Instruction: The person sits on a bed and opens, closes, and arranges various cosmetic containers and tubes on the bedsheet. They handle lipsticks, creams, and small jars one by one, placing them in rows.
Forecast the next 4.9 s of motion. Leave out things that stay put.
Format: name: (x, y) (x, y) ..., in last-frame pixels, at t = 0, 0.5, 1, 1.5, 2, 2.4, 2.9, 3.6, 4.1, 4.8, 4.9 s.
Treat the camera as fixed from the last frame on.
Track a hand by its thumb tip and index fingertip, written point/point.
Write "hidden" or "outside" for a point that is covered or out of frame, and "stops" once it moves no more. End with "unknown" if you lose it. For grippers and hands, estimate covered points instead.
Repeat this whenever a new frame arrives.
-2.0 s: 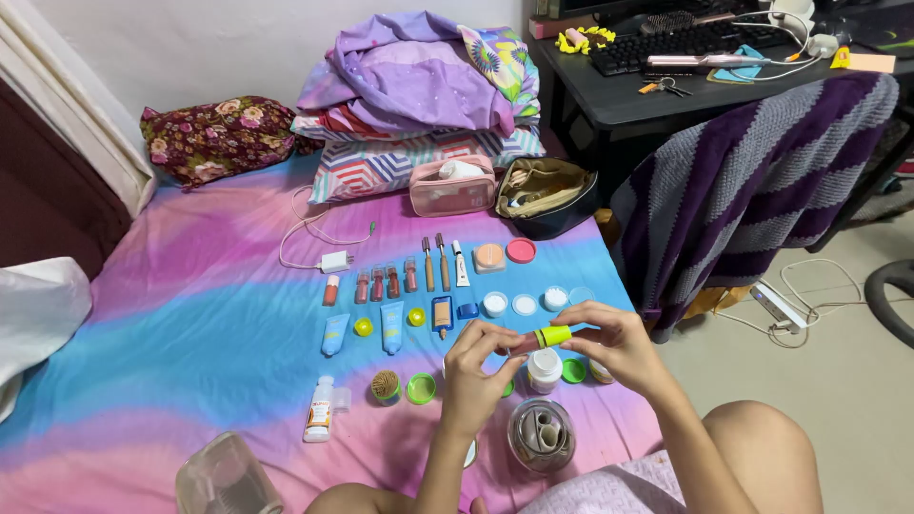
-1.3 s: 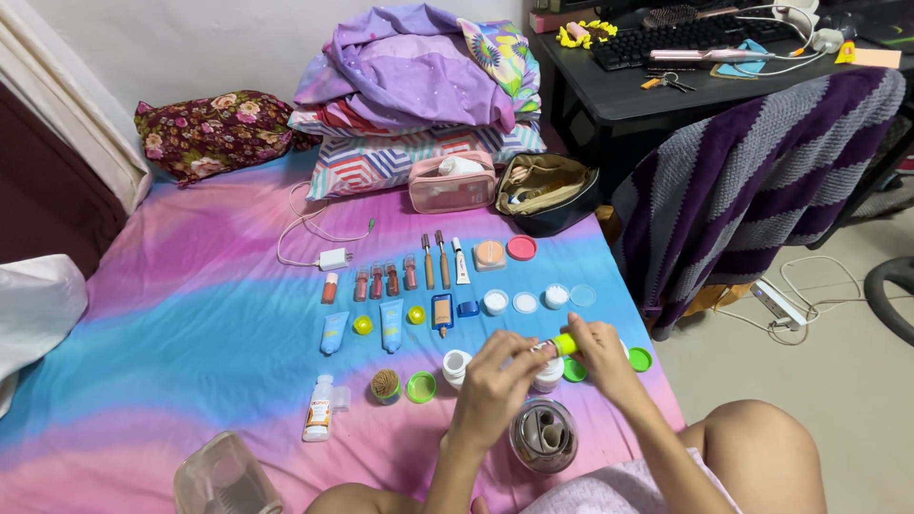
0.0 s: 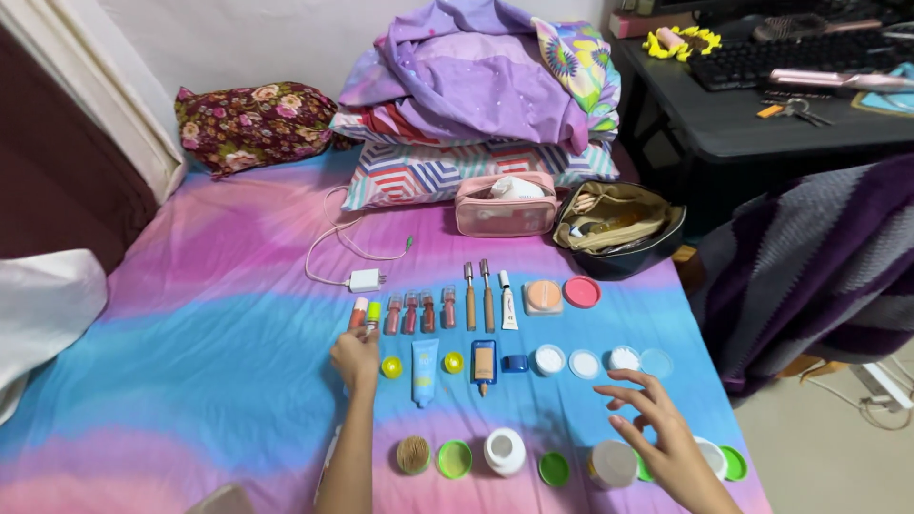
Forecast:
pink lip tint with clear cap: (391, 316) (391, 316) (390, 313) (433, 292) (648, 447) (691, 502) (678, 498) (659, 490) (652, 494) (644, 491) (637, 482)
left hand: (377, 331)/(367, 330) (376, 330)/(367, 333) (393, 325)/(382, 333) (436, 310)/(426, 305) (620, 468)/(619, 440) (667, 512)/(662, 483) outside/(656, 473) (641, 505)/(625, 476) (619, 499)/(625, 491) (610, 498)/(627, 497) (598, 483)/(603, 476)
right hand: (611, 420)/(598, 395) (600, 420)/(586, 398) (600, 418)/(586, 397) (594, 417)/(582, 393) (688, 438)/(670, 399) (726, 485)/(705, 445) (721, 500)/(698, 461) (689, 489)/(679, 444) outside/(674, 447) (684, 444)/(626, 447) outside/(658, 444)

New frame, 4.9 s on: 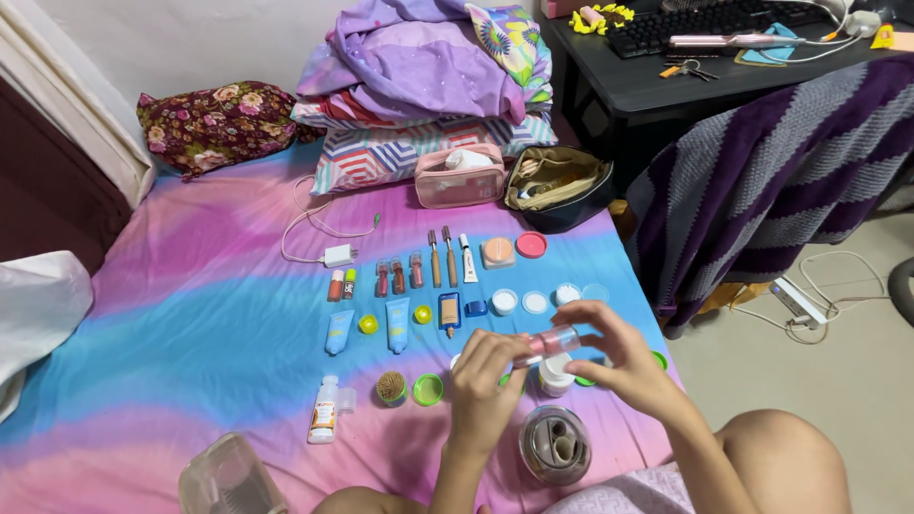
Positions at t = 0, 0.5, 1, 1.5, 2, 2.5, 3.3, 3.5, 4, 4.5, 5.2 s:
pink lip tint with clear cap: (548, 344) (526, 343) (358, 282) stops
berry lip tint with clear cap: (381, 280) (381, 280) (381, 280) (381, 280) (375, 278) (478, 281) (568, 358) (570, 360) (568, 358) (574, 360) (555, 358)
left hand: (526, 358)/(526, 347) (518, 361)/(509, 336) (363, 284)/(351, 291) (364, 286)/(351, 288) (382, 284)/(371, 288) (471, 297)/(465, 279) (563, 375)/(555, 349) (564, 377)/(558, 349) (554, 382)/(549, 357) (543, 382)/(553, 382) (530, 387)/(528, 386)
right hand: (575, 369)/(569, 322) (555, 341)/(544, 311) (559, 333)/(550, 316) (557, 333)/(553, 321) (556, 334)/(550, 320) (549, 318)/(542, 288) (597, 360)/(583, 334) (599, 362)/(588, 339) (607, 335)/(587, 340) (589, 333)/(583, 362) (574, 358)/(564, 339)

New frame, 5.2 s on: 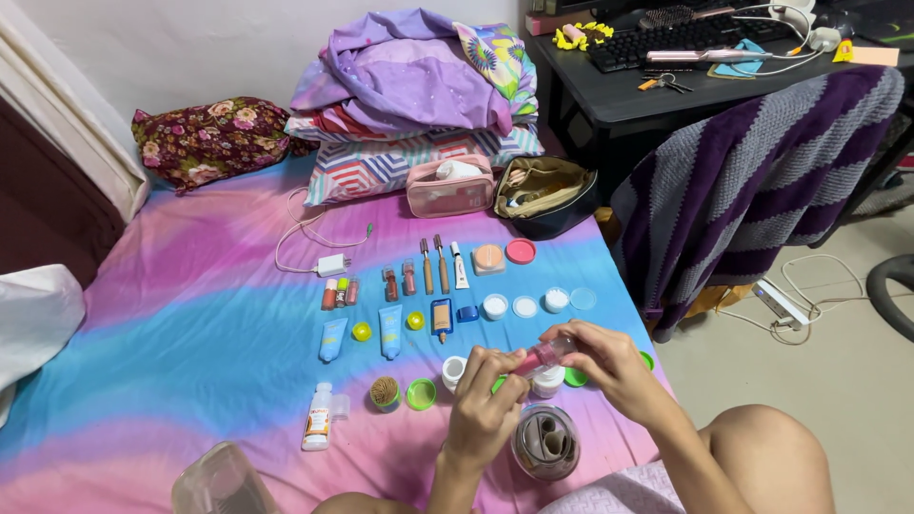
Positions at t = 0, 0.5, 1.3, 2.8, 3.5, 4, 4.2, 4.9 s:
berry lip tint with clear cap: (541, 356) (506, 340) (356, 291) (364, 287) stops
brown-red lip tint with clear cap: (390, 286) (390, 286) (390, 286) (549, 317) (569, 347) (564, 350) (566, 348) (558, 344)
left hand: (518, 385)/(516, 383) (496, 361)/(493, 334) (362, 299)/(345, 292) (538, 335)/(534, 310) (567, 371)/(560, 337) (557, 369)/(546, 339) (553, 366)/(549, 346) (537, 368)/(539, 344)
right hand: (559, 357)/(550, 339) (531, 359)/(524, 313) (542, 352)/(530, 336) (580, 320)/(571, 289) (604, 346)/(601, 347) (590, 367)/(582, 337) (593, 352)/(588, 340) (581, 345)/(570, 327)

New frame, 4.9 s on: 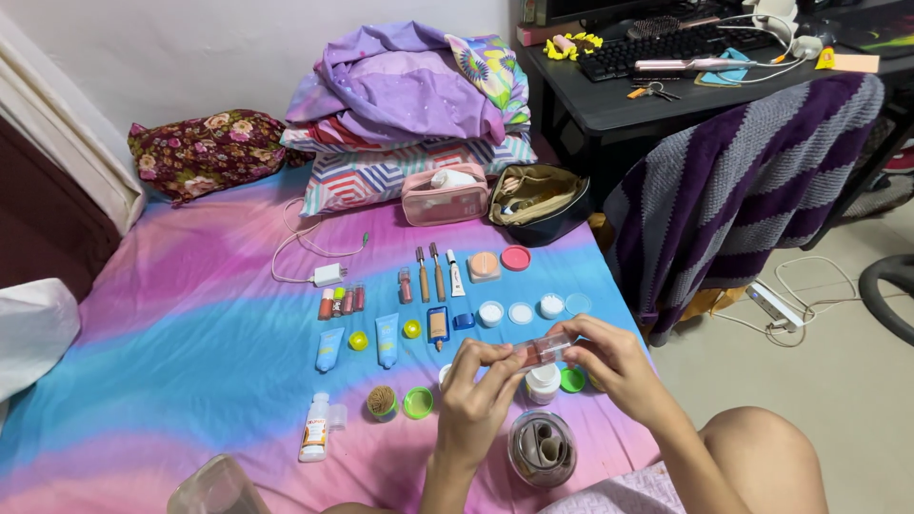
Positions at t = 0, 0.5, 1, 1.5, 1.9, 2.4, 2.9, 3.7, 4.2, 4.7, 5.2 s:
brown-red lip tint with clear cap: (540, 350) (516, 351) (372, 315) (358, 293) stops
dusty rose lip tint with clear cap: (404, 287) (404, 287) (404, 287) (404, 287) (404, 287) (416, 273) (522, 313) (544, 338) (540, 348) (546, 353) (534, 348)
left hand: (521, 375)/(522, 351) (509, 375)/(499, 352) (376, 320)/(366, 320) (365, 298)/(351, 299) (387, 291)/(375, 292) (421, 285)/(410, 282) (511, 334)/(505, 309) (537, 365)/(527, 334) (536, 370)/(528, 340) (542, 373)/(537, 342) (526, 365)/(519, 335)
right hand: (564, 351)/(553, 333) (540, 338)/(532, 335) (536, 341)/(529, 332) (544, 334)/(537, 335) (552, 329)/(540, 332) (538, 335)/(532, 328) (557, 314)/(547, 286) (579, 337)/(574, 306) (574, 344)/(569, 313) (585, 315)/(542, 356) (560, 346)/(557, 334)

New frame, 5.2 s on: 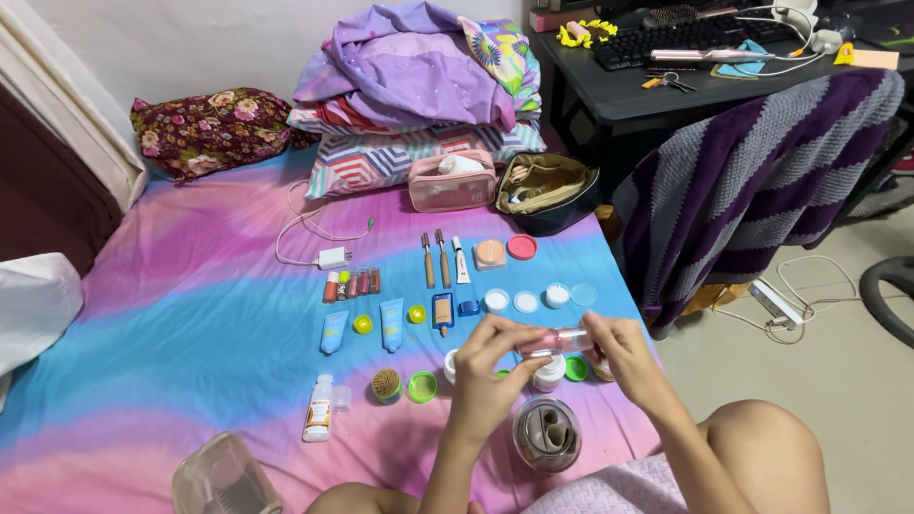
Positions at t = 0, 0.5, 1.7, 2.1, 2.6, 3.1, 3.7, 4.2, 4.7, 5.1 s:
dusty rose lip tint with clear cap: (554, 343) (542, 338) (391, 292) (379, 280) (386, 277) stops
tan concealer tube with silver cap: (427, 261) (427, 261) (427, 261) (427, 261) (422, 263) (439, 229) (566, 318) (591, 347) (584, 350) (588, 359)
left hand: (546, 360)/(541, 330) (538, 358)/(529, 329) (397, 300)/(387, 301) (386, 288)/(373, 288) (426, 280)/(411, 283) (437, 265)/(431, 264) (533, 344)/(532, 328) (566, 363)/(564, 344) (559, 364)/(557, 345) (579, 377)/(571, 355)
right hand: (577, 342)/(573, 330) (566, 344)/(562, 311) (569, 330)/(562, 309) (564, 338)/(559, 322) (558, 342)/(554, 328) (557, 334)/(552, 319) (612, 310)/(606, 288) (621, 317)/(634, 354) (616, 336)/(603, 328) (630, 309)/(634, 352)

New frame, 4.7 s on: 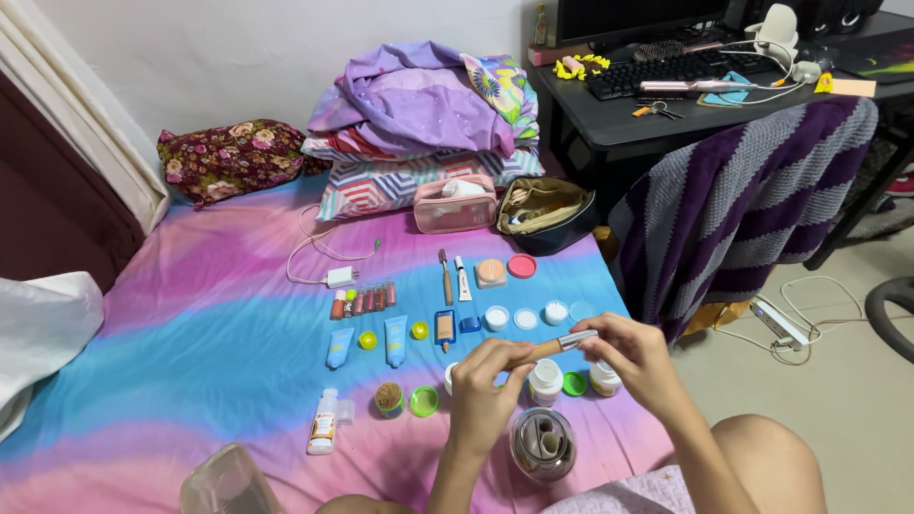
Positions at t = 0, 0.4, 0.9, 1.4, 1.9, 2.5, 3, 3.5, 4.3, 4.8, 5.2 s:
tan concealer tube with silver cap: (550, 348) (555, 357) (555, 346) (417, 300) (388, 274) (395, 280) stops
beige concealer tube with silver cap: (446, 278) (446, 278) (446, 278) (446, 278) (446, 278) (433, 269) (451, 239) (538, 313) (554, 339) stops
left hand: (530, 364)/(527, 346) (548, 375)/(541, 355) (534, 359)/(533, 351) (420, 320)/(415, 317) (389, 296)/(385, 293) (439, 290)/(427, 293) (451, 276)/(447, 278) (515, 342)/(513, 330) (539, 352)/(535, 332) (531, 349)/(527, 329) (538, 357)/(528, 332)
right hand: (587, 340)/(576, 332) (601, 315)/(607, 355) (594, 310)/(595, 346) (566, 327)/(570, 341) (561, 340)/(567, 352) (558, 342)/(559, 356) (554, 328)/(553, 335) (584, 307)/(579, 288) (583, 316)/(588, 352) (581, 333)/(580, 328) (591, 315)/(595, 348)

